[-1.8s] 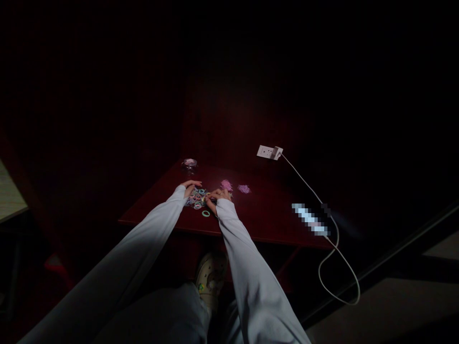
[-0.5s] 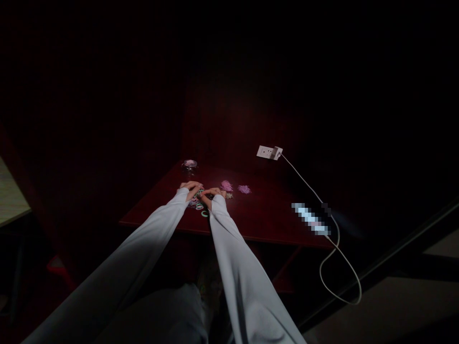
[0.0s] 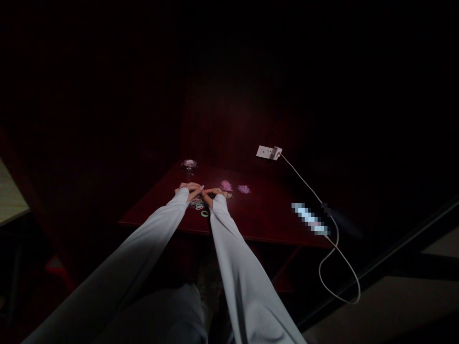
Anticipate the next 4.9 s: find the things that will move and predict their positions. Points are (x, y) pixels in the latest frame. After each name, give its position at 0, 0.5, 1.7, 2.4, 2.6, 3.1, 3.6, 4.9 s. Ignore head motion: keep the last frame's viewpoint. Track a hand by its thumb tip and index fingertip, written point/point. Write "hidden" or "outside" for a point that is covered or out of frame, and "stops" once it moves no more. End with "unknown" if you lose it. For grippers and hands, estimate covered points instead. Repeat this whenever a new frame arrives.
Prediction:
small purple hair tie: (202, 191) (202, 191) (200, 191) (214, 185) (232, 186) hidden hidden hidden
right hand: (202, 193)/(202, 193) (201, 194)/(201, 193) (200, 194)/(200, 194) (214, 188)/(212, 189) (233, 190)/(231, 190) (233, 195)/(232, 196) (219, 195)/(218, 197) (207, 203)/(207, 203)

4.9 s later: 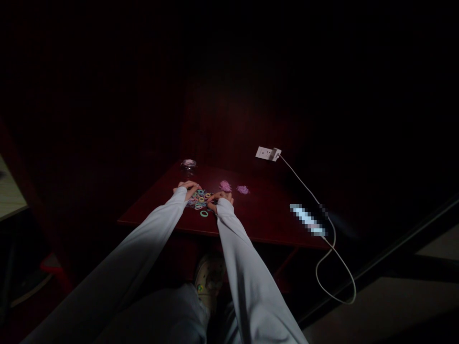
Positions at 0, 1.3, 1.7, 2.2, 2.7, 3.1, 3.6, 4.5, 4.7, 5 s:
small purple hair tie: hidden (207, 195) (208, 195) (210, 195) (207, 195) (207, 196) (228, 188) hidden hidden hidden
left hand: (197, 184)/(201, 189) (204, 194)/(203, 197) (204, 195)/(204, 196) (204, 193)/(204, 197) (205, 196)/(204, 198) (206, 194)/(204, 198) (201, 191)/(202, 194) (193, 180)/(197, 187) stops
right hand: (206, 203)/(206, 203) (213, 197)/(210, 197) (212, 196)/(211, 196) (212, 192)/(212, 192) (208, 194)/(207, 198) (208, 196)/(207, 198) (227, 191)/(225, 193) (220, 192)/(218, 197) (218, 196)/(217, 193) (212, 195)/(210, 192)

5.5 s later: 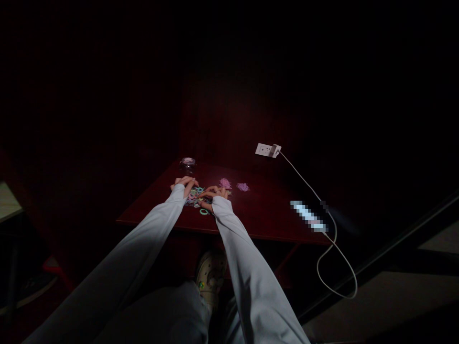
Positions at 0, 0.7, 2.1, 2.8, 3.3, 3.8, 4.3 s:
small purple hair tie: hidden hidden (206, 192) (204, 191) (205, 190) (207, 190) (232, 188)
left hand: (193, 178)/(197, 186) (196, 182)/(198, 188) (203, 190)/(203, 194) (200, 186)/(199, 191) (201, 189)/(201, 193) stops
right hand: (198, 201)/(197, 197) (203, 198)/(202, 196) (204, 191)/(205, 193) (206, 195)/(202, 194) (205, 191)/(205, 193) (208, 189)/(207, 192) (233, 190)/(233, 192)

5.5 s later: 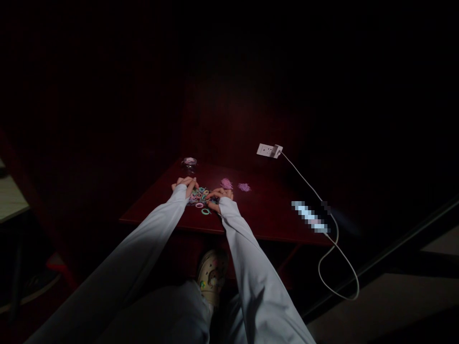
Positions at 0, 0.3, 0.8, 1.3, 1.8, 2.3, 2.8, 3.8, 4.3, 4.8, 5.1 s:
small purple hair tie: hidden hidden hidden (207, 193) (206, 192) (217, 186) (235, 190) hidden hidden hidden hidden
left hand: (194, 178)/(197, 190) (199, 181)/(199, 192) (201, 186)/(200, 193) (206, 190)/(203, 196) (202, 189)/(201, 193) stops
right hand: (206, 201)/(204, 198) (204, 202)/(204, 201) (206, 196)/(205, 197) (204, 196)/(206, 196) (205, 198)/(206, 194) (218, 189)/(218, 191) (233, 192)/(233, 194) (223, 194)/(222, 192) (230, 192)/(227, 193) (209, 201)/(207, 197) (205, 205)/(204, 204)

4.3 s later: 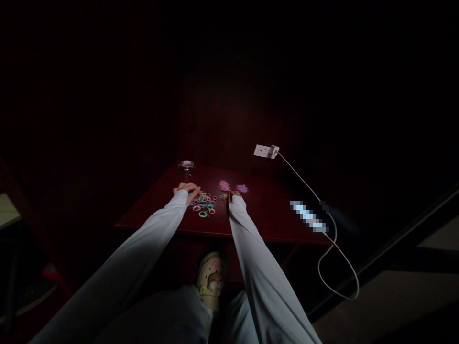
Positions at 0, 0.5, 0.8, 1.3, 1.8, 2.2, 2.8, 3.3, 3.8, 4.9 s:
small purple hair tie: hidden hidden hidden (204, 195) (215, 190) (229, 191) hidden hidden hidden hidden
left hand: (199, 187)/(200, 194) (199, 188)/(199, 194) (200, 188)/(200, 195) (200, 190)/(200, 195) (204, 192)/(203, 199) (200, 189)/(201, 197) (200, 189)/(202, 197) (200, 189)/(201, 197) (187, 182)/(192, 192) (192, 181)/(192, 196)
right hand: (229, 194)/(225, 195) (207, 204)/(205, 200) (203, 208)/(203, 206) (202, 199)/(203, 201) (215, 189)/(215, 193) (229, 193)/(227, 196) (220, 196)/(221, 193) (221, 196)/(220, 196) (199, 200)/(199, 198) (191, 204)/(193, 203)

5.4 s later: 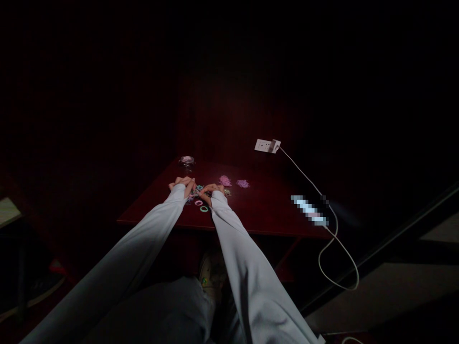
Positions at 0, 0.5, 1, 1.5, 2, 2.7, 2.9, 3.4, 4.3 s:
small purple hair tie: (199, 193) (202, 186) (202, 186) (203, 186) (232, 183) hidden hidden hidden hidden
small purple hair tie: hidden hidden hidden hidden hidden (203, 185) (203, 187) (204, 188) (231, 187)
left hand: (193, 179)/(193, 191) (201, 185)/(200, 194) (200, 185)/(199, 192) (200, 185)/(199, 192) (199, 184)/(198, 192) (201, 186)/(200, 191) (202, 187)/(199, 192) (202, 189)/(201, 192) (197, 181)/(196, 190)
right hand: (197, 192)/(198, 194) (200, 185)/(201, 191) (203, 186)/(202, 189) (203, 184)/(203, 191) (232, 183)/(230, 186) (211, 187)/(211, 187) (205, 189)/(204, 189) (203, 190)/(203, 193) (232, 189)/(230, 191)

